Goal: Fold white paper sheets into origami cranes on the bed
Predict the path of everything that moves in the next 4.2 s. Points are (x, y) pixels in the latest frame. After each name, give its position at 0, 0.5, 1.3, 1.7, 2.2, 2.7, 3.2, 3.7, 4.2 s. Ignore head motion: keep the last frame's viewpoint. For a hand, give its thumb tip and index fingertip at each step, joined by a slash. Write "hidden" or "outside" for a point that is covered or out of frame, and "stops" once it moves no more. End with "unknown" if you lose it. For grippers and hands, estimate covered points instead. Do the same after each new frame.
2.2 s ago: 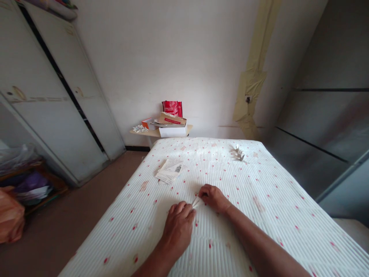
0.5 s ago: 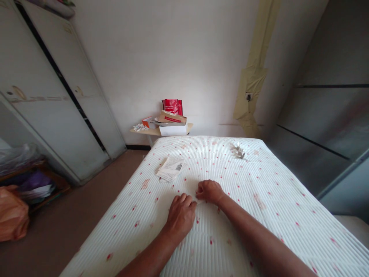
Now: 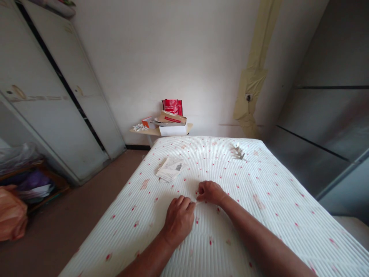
small folded white printed paper: (197, 201) (197, 200) (200, 194) (202, 195) (203, 197) (204, 199) (206, 196) (205, 201) (204, 201)
left hand: (191, 210)/(196, 207) (192, 212)/(196, 212) (197, 198)/(196, 196) (196, 198)/(197, 197) (199, 200)/(200, 206) (199, 213)/(204, 214) (201, 213)/(208, 214) (196, 203)/(203, 200) (196, 201)/(203, 199)
right hand: (200, 199)/(200, 195) (200, 202)/(200, 195) (208, 195)/(200, 190) (209, 196)/(200, 190) (207, 198)/(207, 204) (210, 201)/(208, 198) (218, 195)/(212, 193) (214, 201)/(206, 201) (215, 203)/(206, 201)

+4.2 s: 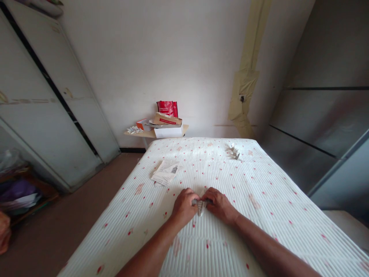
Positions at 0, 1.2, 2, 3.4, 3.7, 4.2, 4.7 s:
left hand: (193, 204)/(200, 202) (196, 214)/(204, 208) (196, 213)/(204, 207) stops
right hand: (212, 205)/(202, 204) (211, 214)/(204, 210) (208, 216)/(207, 214) (207, 217)/(208, 218) (206, 217)/(208, 218) (206, 217)/(207, 218) (206, 213)/(207, 217)

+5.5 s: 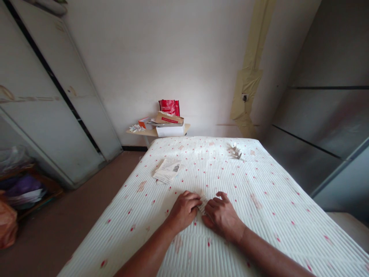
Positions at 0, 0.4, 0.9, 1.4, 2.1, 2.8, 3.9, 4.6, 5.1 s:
left hand: (195, 207)/(205, 204) (198, 205)/(202, 206) (199, 202)/(201, 204) (198, 199)/(199, 202) (200, 199)/(199, 201) (205, 200)/(200, 200) stops
right hand: (206, 215)/(208, 215) (216, 206)/(210, 206) (210, 201)/(210, 204) (212, 200)/(211, 200) (212, 198)/(212, 201) (217, 200)/(212, 204) (215, 199)/(211, 202) stops

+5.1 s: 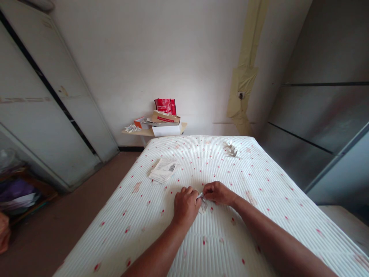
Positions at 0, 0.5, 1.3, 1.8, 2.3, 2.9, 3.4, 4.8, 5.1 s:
left hand: (199, 199)/(197, 199) (198, 200)/(197, 200) (201, 203)/(197, 197) (201, 203)/(197, 197) (201, 204)/(197, 197) (188, 200)/(192, 202) (190, 201)/(194, 203) (193, 198)/(194, 199) (193, 198)/(193, 199)
right hand: (208, 197)/(205, 199) (206, 197)/(204, 199) (202, 197)/(201, 198) (199, 193)/(201, 195) (203, 198)/(203, 198) (202, 198)/(204, 198) (200, 198)/(203, 196) (203, 199)/(204, 198) (197, 196)/(203, 196)

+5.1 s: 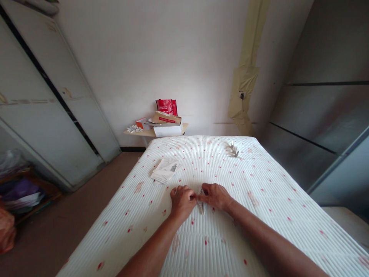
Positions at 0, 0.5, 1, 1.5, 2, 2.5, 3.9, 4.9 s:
left hand: (194, 198)/(195, 199) (195, 199)/(195, 200) (195, 199)/(195, 200) (194, 199)/(195, 199) (196, 200)/(200, 199) (200, 203)/(201, 196) (196, 210)/(203, 203) (202, 216)/(202, 204)
right hand: (199, 196)/(205, 196) (200, 194)/(201, 194) (201, 189)/(202, 196) (207, 199)/(207, 201) (207, 199)/(205, 200) (206, 199)/(201, 196) (204, 204)/(199, 192) (207, 212)/(199, 192)

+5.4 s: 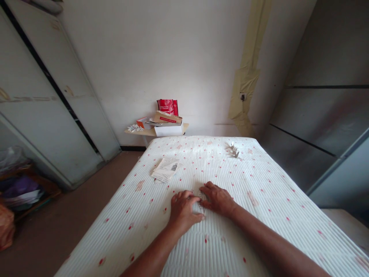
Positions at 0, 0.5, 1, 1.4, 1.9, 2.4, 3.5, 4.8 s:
small folded white printed paper: (201, 205) (202, 205) (202, 201) (203, 200) (202, 195) (201, 198) (201, 202) (201, 203)
left hand: (203, 218)/(201, 201) (204, 226)/(201, 202) (202, 218)/(203, 203) (205, 222)/(209, 208) (209, 229)/(210, 209) (210, 229)/(210, 209) (196, 195)/(204, 196) (198, 198)/(202, 195)
right hand: (202, 204)/(200, 190) (203, 208)/(200, 189) (208, 194)/(202, 189) (207, 198)/(202, 201) (204, 189)/(202, 191) (200, 199)/(198, 190) (206, 204)/(204, 208) (212, 214)/(204, 217)

